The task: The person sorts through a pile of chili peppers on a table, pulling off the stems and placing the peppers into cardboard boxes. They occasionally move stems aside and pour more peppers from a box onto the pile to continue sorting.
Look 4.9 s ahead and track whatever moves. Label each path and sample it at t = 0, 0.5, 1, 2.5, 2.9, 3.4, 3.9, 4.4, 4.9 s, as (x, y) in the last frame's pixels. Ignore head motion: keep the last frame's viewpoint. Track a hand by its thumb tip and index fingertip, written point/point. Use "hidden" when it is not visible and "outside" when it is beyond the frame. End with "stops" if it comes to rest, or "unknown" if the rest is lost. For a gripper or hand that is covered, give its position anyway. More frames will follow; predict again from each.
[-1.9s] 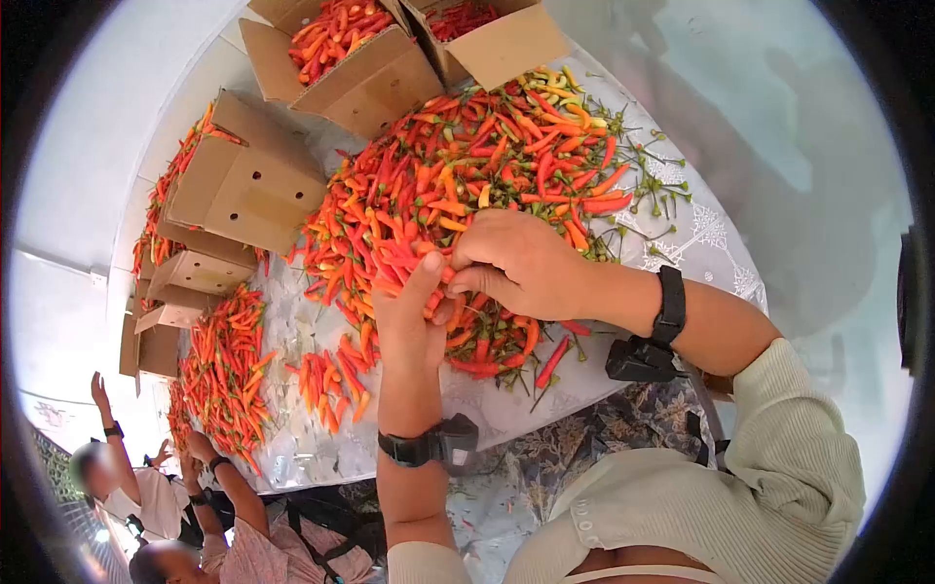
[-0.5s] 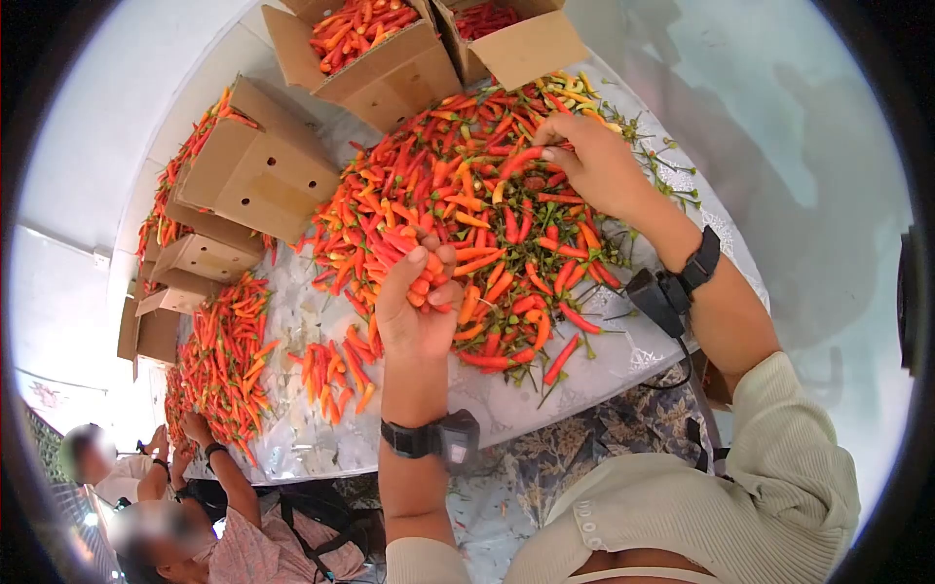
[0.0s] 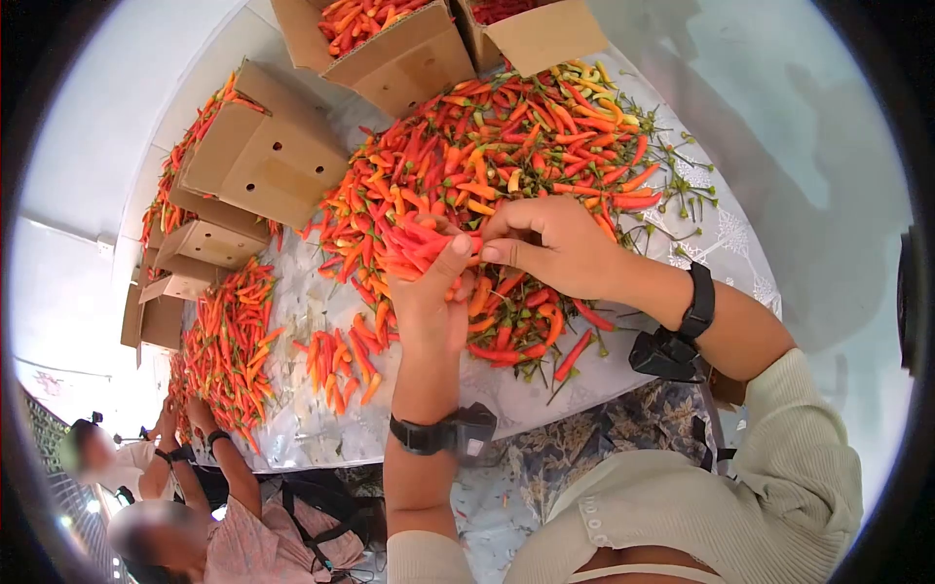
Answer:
bunch of red chili peppers: (421, 251) (433, 251) (425, 254) (418, 254) (421, 249) (393, 263) (419, 263) (425, 256) (417, 250)
long orange chili pepper: hidden hidden hidden (437, 222) (447, 225) (388, 227) (422, 223) (426, 223) hidden
left hand: (460, 237)/(433, 217) (425, 234)/(441, 218) (428, 251)/(428, 217) (453, 245)/(443, 225) (472, 251)/(439, 223) (411, 242)/(409, 230) (424, 247)/(427, 220) (442, 248)/(435, 217) (445, 234)/(439, 220)
right hand: (487, 255)/(498, 251) (486, 308)/(486, 295) (567, 187)/(571, 175) (495, 257)/(500, 242) (494, 264)/(509, 254) (504, 222)/(518, 220) (542, 175)/(537, 163) (536, 167)/(537, 152) (508, 228)/(496, 224)

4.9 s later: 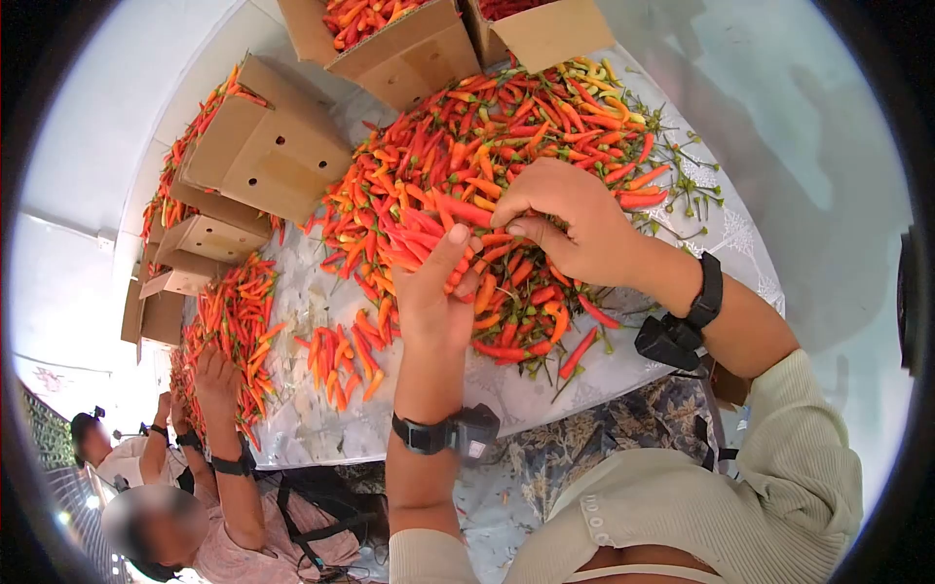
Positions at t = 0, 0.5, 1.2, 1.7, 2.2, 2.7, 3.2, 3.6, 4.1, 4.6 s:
bunch of red chili peppers: (424, 245) (427, 250) (437, 265) (389, 251) (387, 250) (101, 453) outside hidden hidden hidden
red chili pepper: (465, 210) (457, 229) (459, 234) hidden hidden hidden hidden hidden hidden hidden
small yellow chili pepper: hidden hidden hidden hidden hidden (529, 160) (527, 165) (518, 166) (486, 214) (473, 218)
left hand: (452, 229)/(446, 215) (465, 237)/(444, 216) (488, 239)/(440, 229) (407, 230)/(396, 222) (416, 234)/(397, 222) (84, 315)/(71, 375) outside (448, 148)/(434, 138) (499, 212)/(490, 191) (472, 214)/(485, 206)
right hand: (516, 224)/(504, 220) (511, 234)/(506, 220) (507, 252)/(518, 246) (503, 247)/(524, 230) (544, 183)/(552, 180) (539, 176)/(550, 163) (537, 184)/(539, 157) (542, 178)/(533, 152) (519, 219)/(516, 186) (526, 238)/(496, 232)

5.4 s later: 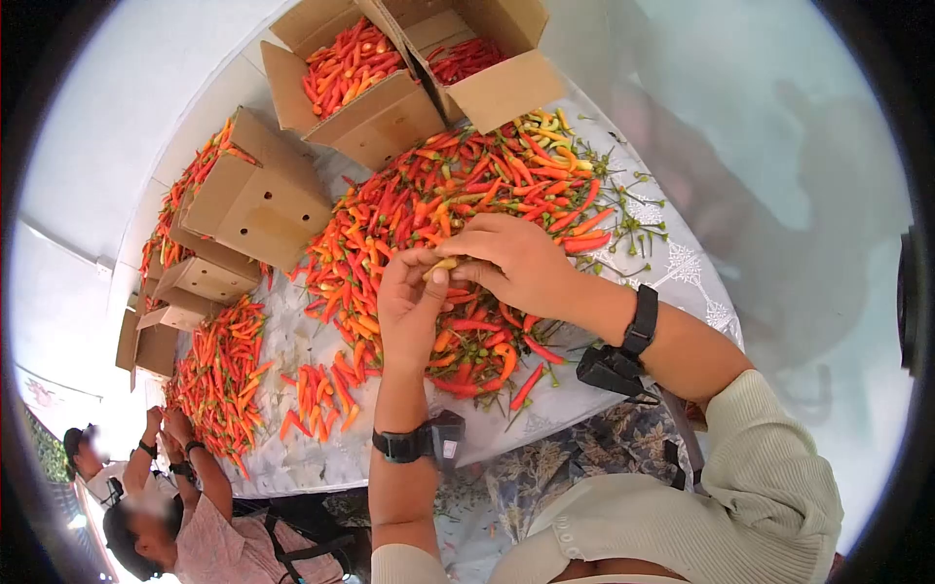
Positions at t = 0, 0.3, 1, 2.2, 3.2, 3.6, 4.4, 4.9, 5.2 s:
small yellow chili pepper: (443, 266) (483, 192) hidden hidden hidden hidden hidden hidden hidden
pile of red and orange chili peppers: (438, 241) (438, 241) (438, 241) (438, 241) (426, 260) (427, 260) (450, 259) (447, 260) (440, 265)
left hand: (437, 266)/(434, 251) (419, 261)/(417, 255) (355, 266)/(364, 269) (368, 262)/(372, 265) (371, 263)/(353, 260) (357, 275)/(347, 265) (355, 272)/(339, 263) (353, 272)/(339, 264) (344, 275)/(330, 267)
right hand: (459, 274)/(452, 249) (498, 197)/(498, 182) (500, 205)/(515, 171) (500, 227)/(517, 217) (422, 180)/(444, 152) (415, 201)/(409, 176) (454, 139)/(459, 121) (432, 169)/(434, 162) (414, 189)/(408, 193)

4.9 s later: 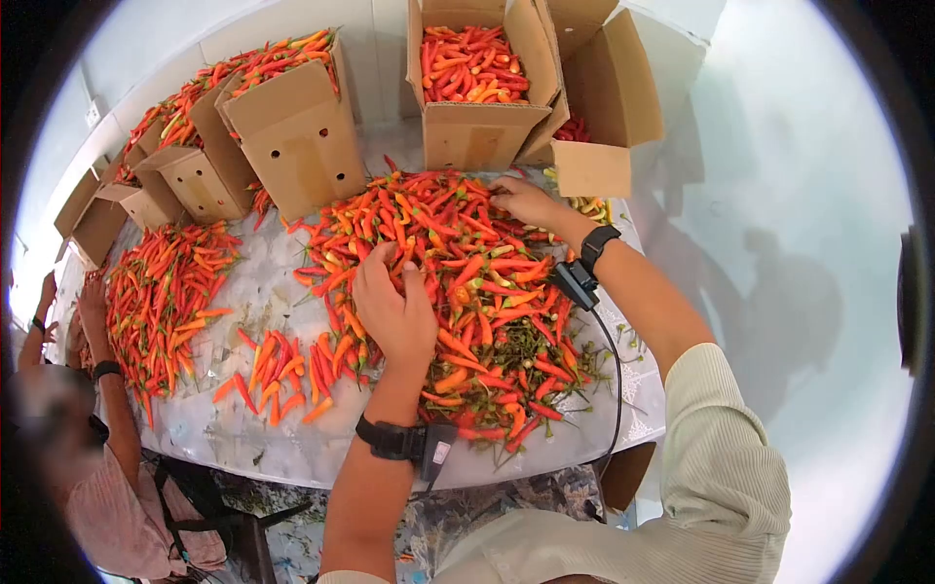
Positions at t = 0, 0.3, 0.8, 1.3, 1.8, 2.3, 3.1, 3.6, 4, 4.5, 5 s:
pile of red and orange chili peppers: (450, 285) (455, 290) (450, 291) (450, 291) (446, 297) (475, 320) (487, 312) stops
left hand: (404, 265)/(390, 249) (393, 264)/(378, 247) (383, 264)/(373, 249) (395, 269)/(384, 258) (399, 267)/(387, 256) (387, 261)/(374, 248) (440, 271)/(438, 259) (436, 269)/(432, 260) stops
right hand: (490, 199)/(488, 192) (486, 214)/(470, 212) (554, 227)/(548, 217) (519, 192)/(515, 175) (503, 221)/(498, 217) (561, 293)/(539, 269) (516, 258)/(504, 245) (592, 240)/(595, 228) (595, 261)/(590, 236) (563, 225)/(569, 211) (571, 224)/(568, 208)

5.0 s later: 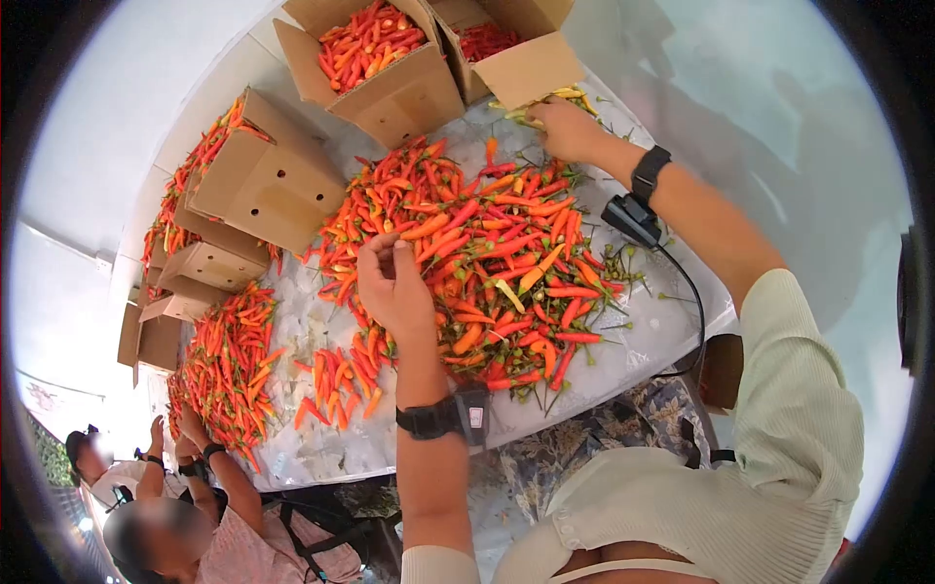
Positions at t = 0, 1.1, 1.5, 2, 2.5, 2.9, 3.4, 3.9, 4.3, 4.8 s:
red chili pepper: hidden hidden hidden (470, 243) (459, 249) (452, 247) (407, 254) (413, 255) (437, 280) (451, 286)
red chili pepper: hidden hidden hidden hidden hidden hidden hidden (513, 217) (488, 226) (472, 241)
left hand: (398, 241)/(395, 237) (445, 241)/(446, 235) (428, 244)/(427, 234) (486, 244)/(472, 231) (486, 251)/(473, 236) (457, 245)/(468, 244) (415, 241)/(426, 239) (427, 237)/(440, 240) (484, 246)/(475, 240) (487, 248)/(480, 243)
right hand: (543, 132)/(533, 118) (513, 227)/(502, 216) (516, 233)/(509, 222) (508, 223)/(504, 219) (500, 265)/(506, 253) (504, 274)/(507, 265) (534, 179)/(540, 165) (519, 206)/(518, 193) (512, 223)/(509, 216) (501, 247)/(503, 240)

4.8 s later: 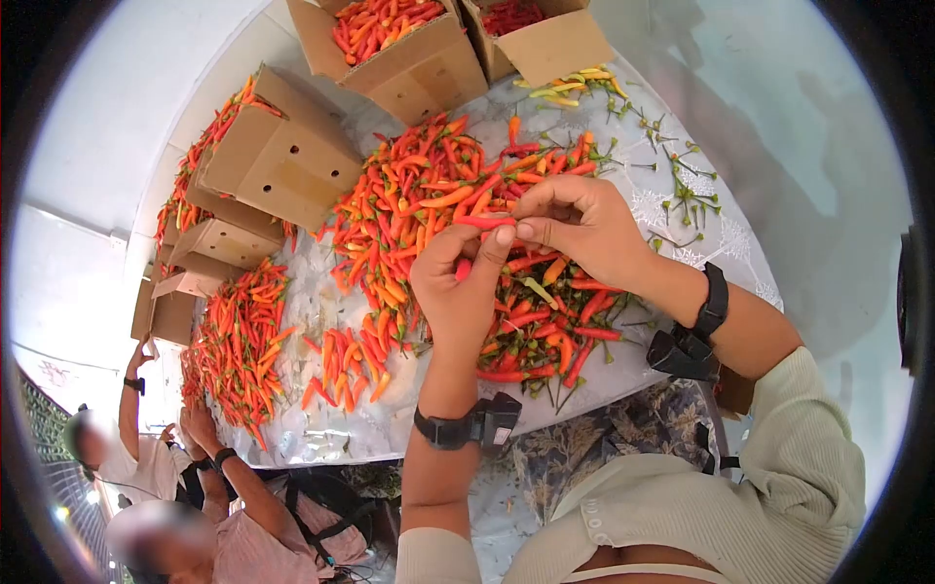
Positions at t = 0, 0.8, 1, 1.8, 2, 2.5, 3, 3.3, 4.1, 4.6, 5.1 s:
red chili pepper: (463, 270) (446, 269) (447, 273) (456, 273) (453, 273) (430, 269) hidden hidden hidden hidden hidden
red chili pepper: (488, 222) (487, 237) (488, 240) (474, 242) (474, 245) (457, 228) hidden hidden hidden hidden hidden
handful of orange chili peppers: (346, 366) (346, 366) (346, 366) (346, 366) (346, 366) (346, 366) (346, 366) (346, 366) (370, 338) (408, 313) (409, 305)
left hand: (504, 231)/(496, 225) (496, 243)/(497, 244) (497, 249)/(499, 247) (507, 245)/(498, 236) (503, 251)/(496, 246) (480, 229)/(477, 229) (471, 249)/(438, 218) (331, 344)/(285, 340) (389, 334)/(357, 323) (428, 315)/(388, 305) (427, 310)/(395, 297)
right hand: (519, 230)/(521, 222) (530, 257)/(533, 251) (531, 259)/(536, 257) (524, 258)/(526, 251) (526, 267)/(529, 258) (527, 239)/(524, 227) (543, 178)/(546, 164) (528, 192)/(529, 179) (535, 198)/(537, 193) (540, 201)/(540, 191) (538, 208)/(539, 200)

